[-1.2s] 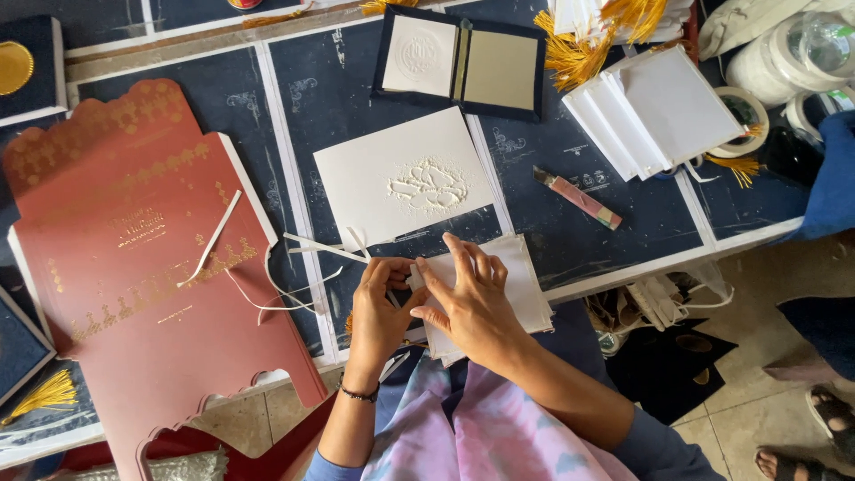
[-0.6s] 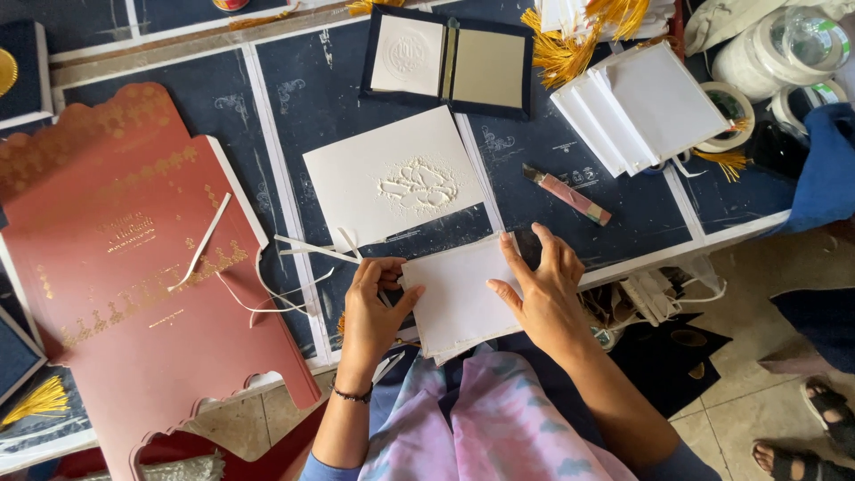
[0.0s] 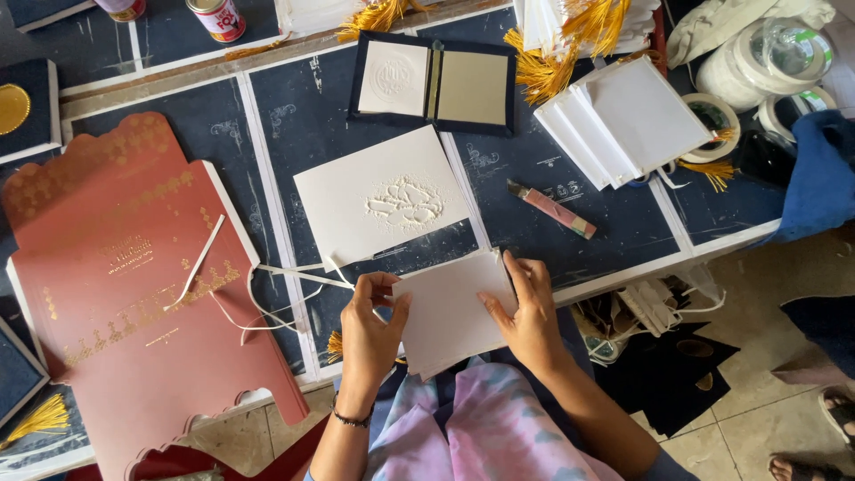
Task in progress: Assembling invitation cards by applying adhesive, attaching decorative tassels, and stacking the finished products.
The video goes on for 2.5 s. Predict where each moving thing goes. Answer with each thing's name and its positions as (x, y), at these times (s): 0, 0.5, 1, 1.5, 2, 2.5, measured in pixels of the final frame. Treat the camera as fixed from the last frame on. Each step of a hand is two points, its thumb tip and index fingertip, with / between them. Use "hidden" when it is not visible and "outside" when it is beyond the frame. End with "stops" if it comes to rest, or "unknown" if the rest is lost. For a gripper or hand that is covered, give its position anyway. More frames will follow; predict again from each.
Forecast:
white card with gold tassel: (452, 310) (456, 309) (461, 300) (456, 302) (509, 258) (684, 178)
left hand: (407, 302)/(393, 286) (400, 285)/(407, 280) (393, 277)/(399, 271) (399, 301)/(387, 275) (373, 294)/(370, 281) (369, 298)/(374, 292)
right hand: (482, 295)/(505, 254) (487, 297)/(509, 256) (509, 297)/(502, 287) (506, 293)/(495, 285) (561, 273)/(554, 258) (740, 200)/(735, 205)

